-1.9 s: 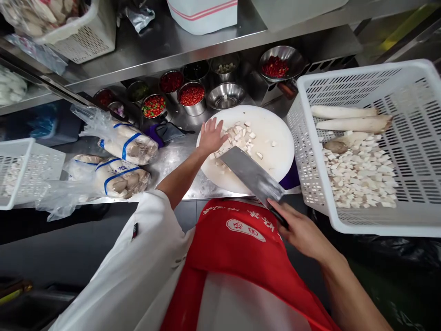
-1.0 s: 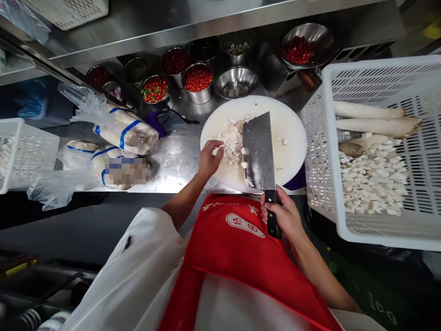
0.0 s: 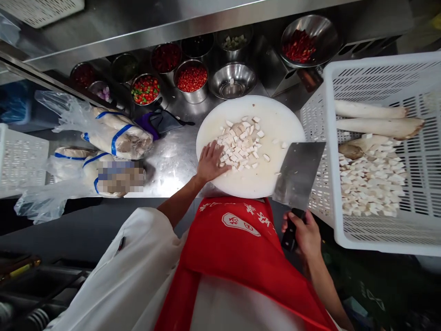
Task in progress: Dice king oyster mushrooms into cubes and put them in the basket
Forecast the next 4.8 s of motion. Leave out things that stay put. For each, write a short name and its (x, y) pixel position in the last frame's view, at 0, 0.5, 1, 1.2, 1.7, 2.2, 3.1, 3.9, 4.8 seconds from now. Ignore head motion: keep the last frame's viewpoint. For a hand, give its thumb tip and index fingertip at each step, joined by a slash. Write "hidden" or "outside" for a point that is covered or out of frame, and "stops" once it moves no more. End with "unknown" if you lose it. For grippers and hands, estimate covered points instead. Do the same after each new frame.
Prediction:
steel cleaver with black handle: (298, 178) (253, 182) (276, 194) (337, 201) outside (300, 177) (246, 143) outside (264, 151)
heap of diced mushroom: (239, 144) (242, 141) (268, 144) (361, 145) (426, 178) hidden hidden hidden hidden
small heap of diced mushroom: hidden hidden hidden (271, 136) (271, 136) (250, 136) (242, 137) outside hidden
left hand: (229, 168)/(221, 148) (250, 167)/(240, 151) (280, 171)/(279, 153) (371, 179)/(367, 152) (417, 195)/(409, 188) (261, 121)/(258, 112) (244, 123)/(241, 116) (424, 147)/(410, 141) (246, 150)/(248, 137)
right hand: (287, 212)/(293, 213) (254, 204)/(254, 200) (282, 221)/(280, 214) (334, 235)/(335, 232) outside (304, 212)/(302, 218) (241, 165)/(245, 167) outside (262, 181)/(264, 184)

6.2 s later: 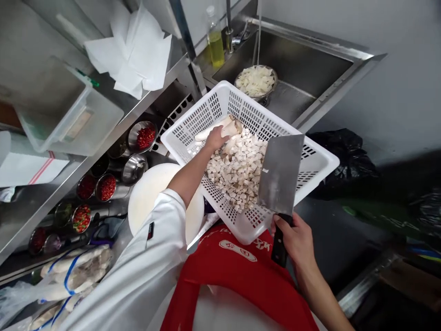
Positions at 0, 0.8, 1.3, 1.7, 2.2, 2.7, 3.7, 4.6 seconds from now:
steel cleaver with black handle: (280, 177) (255, 155) (228, 151) (163, 210) (159, 220) (155, 218) (139, 218) (156, 220)
thick king oyster mushroom: (228, 131) (216, 125) (177, 162) (159, 218) (162, 221) stops
left hand: (229, 137)/(224, 128) (208, 116)/(208, 113) (152, 161)/(167, 153) (135, 219)/(152, 207) (148, 222)/(145, 219) (163, 226)/(159, 219) stops
right hand: (273, 214)/(276, 222) (256, 187)/(259, 190) (237, 212)/(242, 209) (181, 237)/(181, 230) (173, 239)/(168, 227) (169, 243)/(174, 233) (149, 240)/(157, 233) (168, 242)/(175, 232)

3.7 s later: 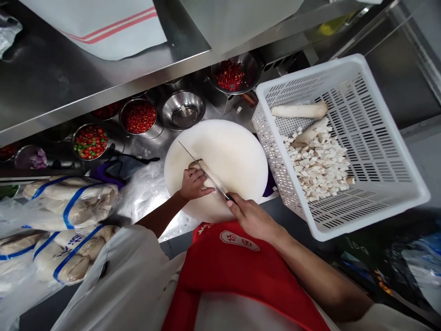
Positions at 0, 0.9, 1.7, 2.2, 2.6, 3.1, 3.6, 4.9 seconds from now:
steel cleaver with black handle: (207, 173) (213, 181) (210, 187) (213, 188) (219, 190) (204, 176) (219, 189) (216, 171)
left hand: (213, 191)/(206, 179) (213, 190)/(206, 178) (210, 190)/(204, 180) (208, 188)/(203, 181) (209, 188)/(205, 180) (211, 191)/(206, 181) (213, 191)/(207, 179) (212, 181)/(206, 172)
right hand: (230, 204)/(224, 197) (235, 211)/(231, 202) (238, 226)/(231, 214) (240, 226)/(232, 213) (246, 228)/(239, 215) (225, 203)/(223, 196) (239, 217)/(234, 210) (236, 204)/(232, 195)

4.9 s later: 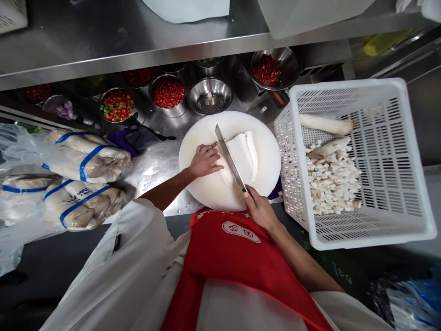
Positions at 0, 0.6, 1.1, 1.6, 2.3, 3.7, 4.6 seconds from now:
steel cleaver with black handle: (230, 159) (227, 159) (224, 167) (223, 173) (284, 159) (221, 170) (218, 169)
thick king oyster mushroom: (227, 165) (224, 167) (227, 165) (229, 164) (235, 165) (212, 171) (216, 173)
left hand: (223, 169)/(219, 160) (221, 169)/(217, 161) (219, 167)/(216, 160) (220, 174)/(215, 162) (235, 157)/(251, 151) (208, 180)/(210, 169) (206, 158)/(206, 157)
right hand: (244, 193)/(240, 186) (242, 195)/(238, 187) (240, 198)/(238, 192) (231, 202)/(227, 181) (271, 204)/(265, 190) (234, 200)/(232, 195) (232, 201)/(228, 191)

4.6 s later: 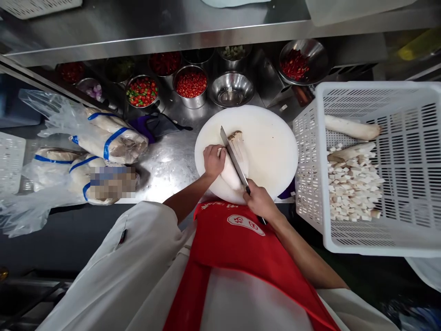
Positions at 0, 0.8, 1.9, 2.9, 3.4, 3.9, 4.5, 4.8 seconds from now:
steel cleaver with black handle: (234, 160) (238, 169) (237, 165) (233, 164) (230, 171) (223, 168) (277, 181) (277, 196)
thick king oyster mushroom: (232, 164) (233, 163) (230, 168) (229, 167) (234, 163) (234, 162) (237, 166) (244, 154)
left hand: (223, 148)/(222, 147) (232, 175)/(229, 167) (228, 176)/(228, 167) (225, 176)/(225, 168) (222, 176)/(222, 169) (221, 177)/(220, 169) (224, 171)/(246, 163) (231, 167)/(249, 146)
right hand: (246, 192)/(242, 183) (251, 204)/(247, 194) (247, 199)/(246, 193) (243, 198)/(243, 196) (243, 205)/(240, 201) (229, 202)/(230, 180) (264, 223)/(263, 214) (265, 230)/(264, 222)

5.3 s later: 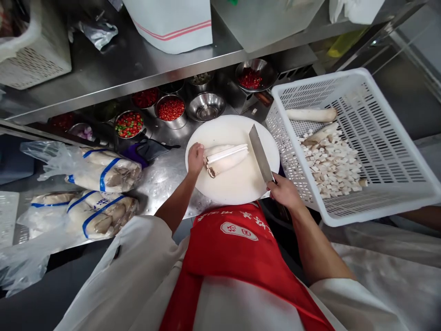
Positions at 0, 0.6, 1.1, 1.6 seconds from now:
left hand: (203, 145)/(203, 144) (209, 148)/(213, 147) (230, 165)/(229, 153) (232, 165)/(235, 155)
right hand: (269, 183)/(263, 182) (269, 182)/(262, 180) (264, 185)/(261, 173) (267, 186)/(265, 178)

